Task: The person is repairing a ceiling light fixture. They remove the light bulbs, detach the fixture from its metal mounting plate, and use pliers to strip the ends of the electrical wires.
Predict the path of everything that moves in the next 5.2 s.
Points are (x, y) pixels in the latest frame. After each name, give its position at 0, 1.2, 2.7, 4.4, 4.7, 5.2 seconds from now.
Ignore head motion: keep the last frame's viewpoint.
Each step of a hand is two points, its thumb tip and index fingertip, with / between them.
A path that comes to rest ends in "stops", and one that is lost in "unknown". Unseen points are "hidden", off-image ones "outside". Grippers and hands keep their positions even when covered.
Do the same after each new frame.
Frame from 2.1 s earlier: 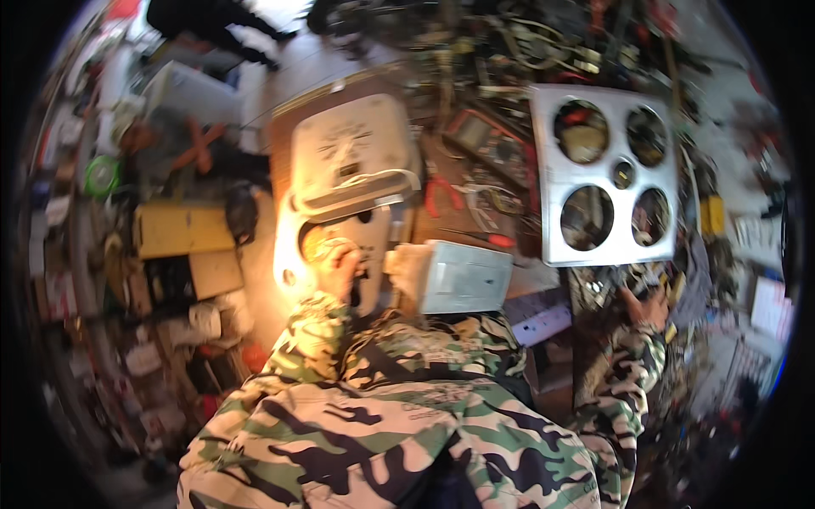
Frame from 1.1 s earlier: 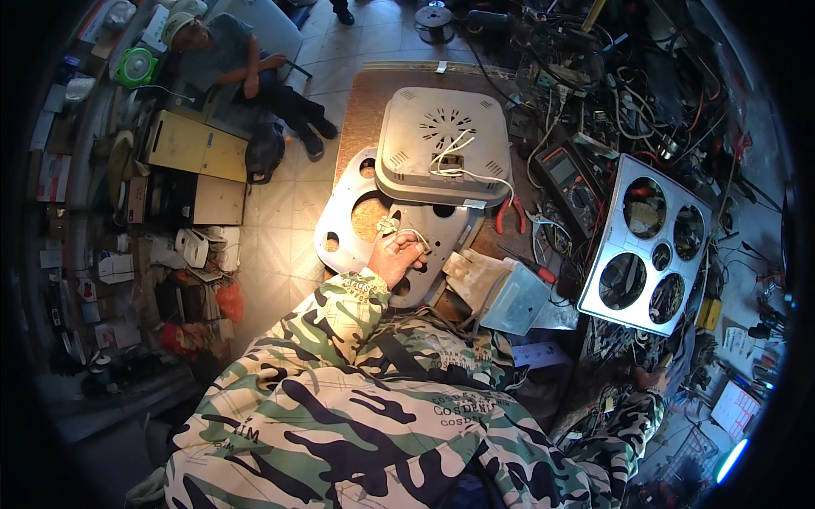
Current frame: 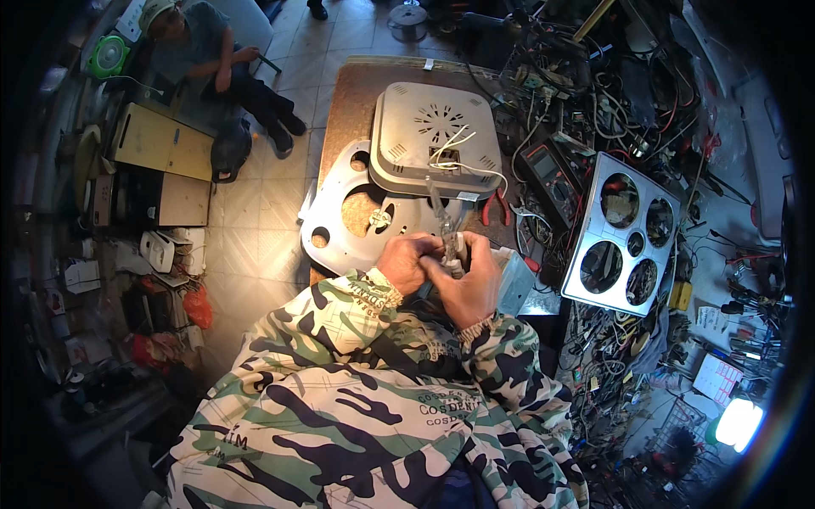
metal wire-stripping pliers: (446, 235) (491, 214) (451, 272) (486, 260) (452, 241) (486, 226)
left hand: (439, 254)/(446, 245) (436, 246)/(441, 243) (426, 254)/(431, 223) (409, 242)/(414, 223) (423, 257)/(430, 233) (433, 259)/(435, 243)
right hand: (430, 256)/(456, 239) (460, 235)/(464, 231) (453, 307)/(480, 273) (464, 281)/(476, 271) (432, 253)/(442, 239) (454, 243)/(463, 234)

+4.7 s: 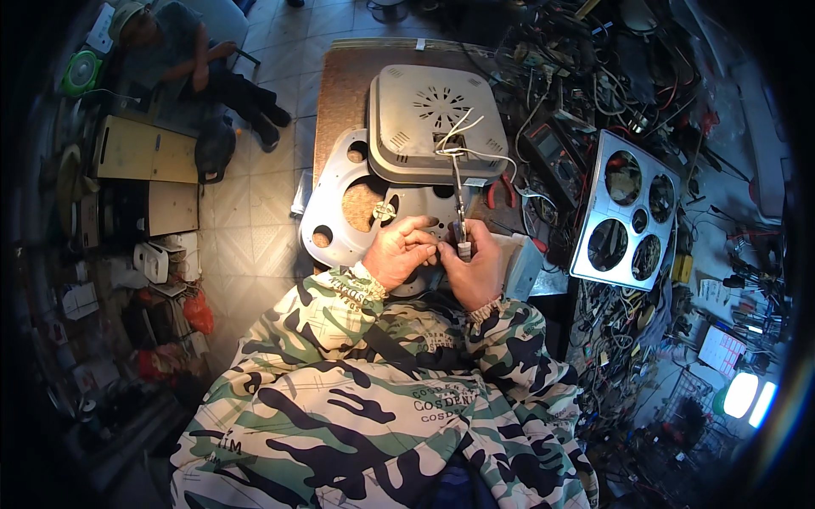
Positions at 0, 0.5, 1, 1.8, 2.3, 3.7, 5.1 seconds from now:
metal wire-stripping pliers: (461, 229) (495, 211) (479, 236) (469, 287) (475, 268) (472, 263) (461, 255)
short white wire: hidden (449, 239) (438, 223) (433, 234) (435, 264) (441, 239) (441, 270)
left hand: (431, 248)/(436, 222) (440, 249)/(442, 232) (435, 228)/(438, 221) (430, 235)/(432, 229) (429, 242)/(432, 224) (436, 248)/(429, 242) (440, 244)/(442, 242)
right hand: (441, 243)/(451, 228) (462, 231)/(471, 221) (464, 261)/(480, 252) (473, 317)/(502, 289) (479, 303)/(508, 268) (469, 291)/(492, 289) (458, 286)/(491, 258)

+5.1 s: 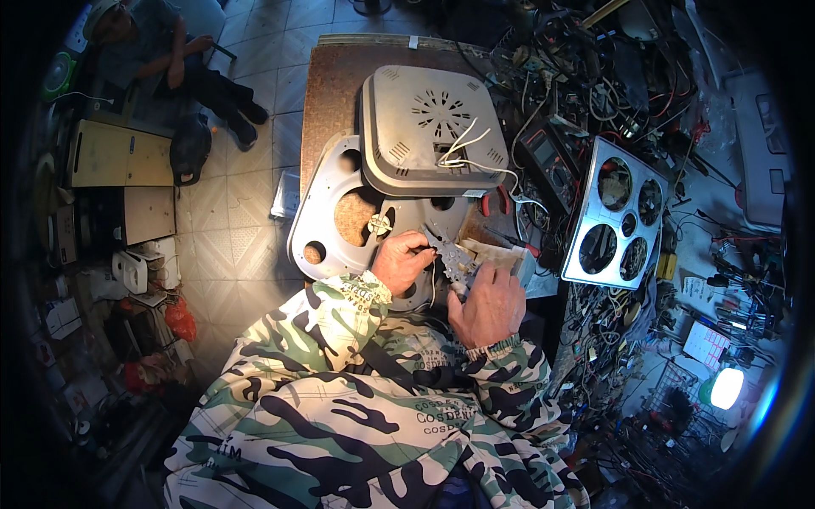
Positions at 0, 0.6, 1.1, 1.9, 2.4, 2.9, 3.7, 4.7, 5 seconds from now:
metal wire-stripping pliers: (456, 265) (456, 264) (453, 271) (461, 266) (466, 271) (483, 283) (452, 280) stops
short white wire: (433, 277) (435, 276) (431, 289) (439, 281) (444, 277) (436, 266) (427, 257) hidden hidden
left hand: (433, 253)/(434, 251) (434, 255)/(434, 251) (437, 255)/(440, 243) (315, 239)/(312, 237) (361, 245)/(357, 236) (432, 250)/(429, 241) stops
right hand: (453, 295)/(486, 267) (455, 294)/(482, 276) (448, 298)/(473, 276) (468, 295)/(485, 278) (467, 299)/(490, 271) (473, 309)/(507, 283) (448, 308)/(477, 295) stops

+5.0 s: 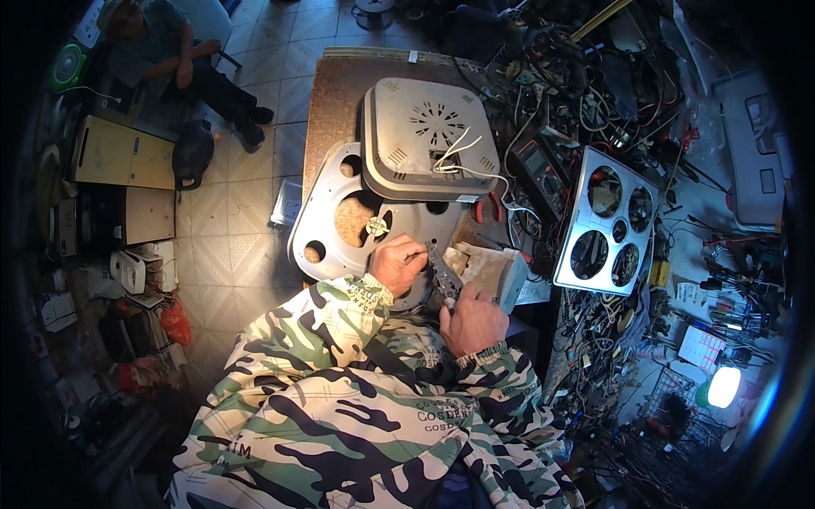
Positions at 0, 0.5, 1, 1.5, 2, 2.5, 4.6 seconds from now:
left hand: (424, 255)/(423, 251) (424, 255)/(423, 250) (423, 255)/(423, 251) (437, 262)/(434, 262) (447, 260)/(429, 264) (442, 261)/(428, 264) (433, 263)/(431, 273)

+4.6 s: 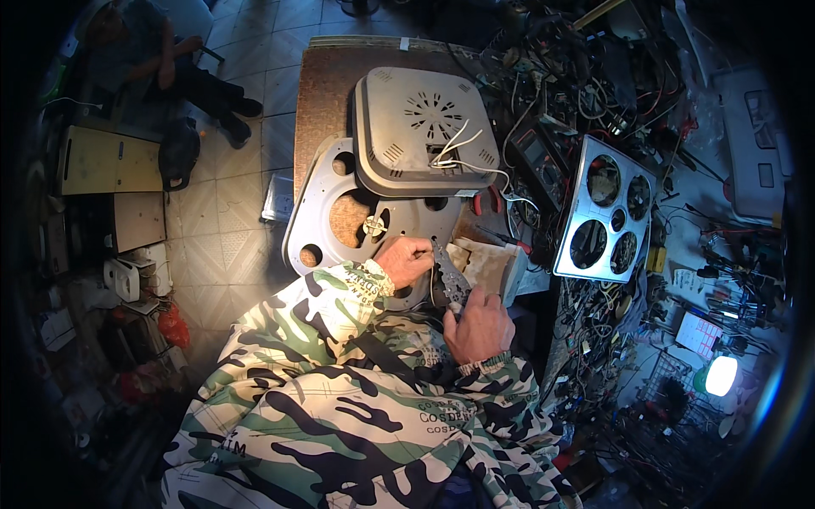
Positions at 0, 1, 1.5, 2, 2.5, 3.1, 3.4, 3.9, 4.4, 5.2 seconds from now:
metal wire-stripping pliers: (453, 282) (452, 284) (453, 284) (468, 276) (462, 282) (431, 281) (438, 278) (458, 269) (462, 267) (554, 260)
short white wire: (432, 280) (434, 284) (432, 288) (418, 256) (421, 249) (406, 273) (406, 273) (406, 273) (424, 276) (423, 268)
left hand: (432, 257)/(430, 267) (439, 272)/(433, 269) (442, 269)/(428, 264) (431, 264)/(432, 250) (432, 254)/(424, 235) (401, 246)/(396, 243) (274, 238)/(275, 239) (400, 254)/(400, 239) (421, 260)/(423, 251) (364, 243)/(359, 228)
right hand: (449, 314)/(477, 295) (449, 311)/(471, 298) (438, 303)/(458, 295) (459, 297)/(456, 310) (458, 298)/(449, 312) (429, 311)/(428, 299) (436, 307)/(432, 294) (451, 302)/(446, 293) (436, 296)/(443, 288) (542, 287)/(567, 262)

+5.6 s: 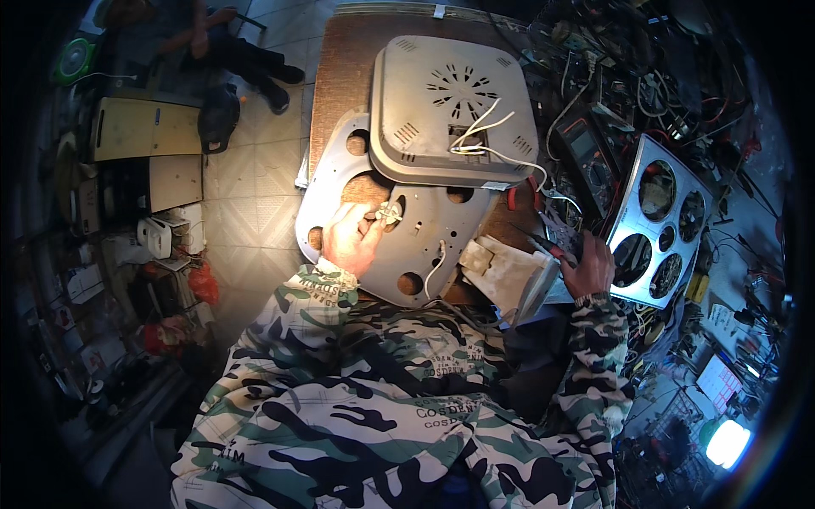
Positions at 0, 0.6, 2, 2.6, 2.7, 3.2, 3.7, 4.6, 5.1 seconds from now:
metal wire-stripping pliers: (569, 238) (546, 220) hidden hidden hidden hidden hidden hidden hidden
red-handled screwdriver: (545, 244) (574, 249) (373, 204) (286, 184) (288, 187) (291, 184) (262, 183) stops
left hand: (380, 222)/(375, 207) (356, 219)/(353, 205) (432, 273)/(425, 251) (386, 220)/(374, 200) (387, 222)/(377, 201) (387, 220)/(376, 200) (395, 221)/(384, 202) (381, 208)/(376, 179) (403, 218)/(407, 208)
right hand: (565, 256)/(590, 230) (565, 247)/(576, 238) (464, 231)/(464, 208) (415, 221)/(399, 200) (407, 228)/(391, 207) (399, 224)/(386, 203) (362, 222)/(356, 202) (363, 206)/(364, 195) (368, 210)/(367, 198)

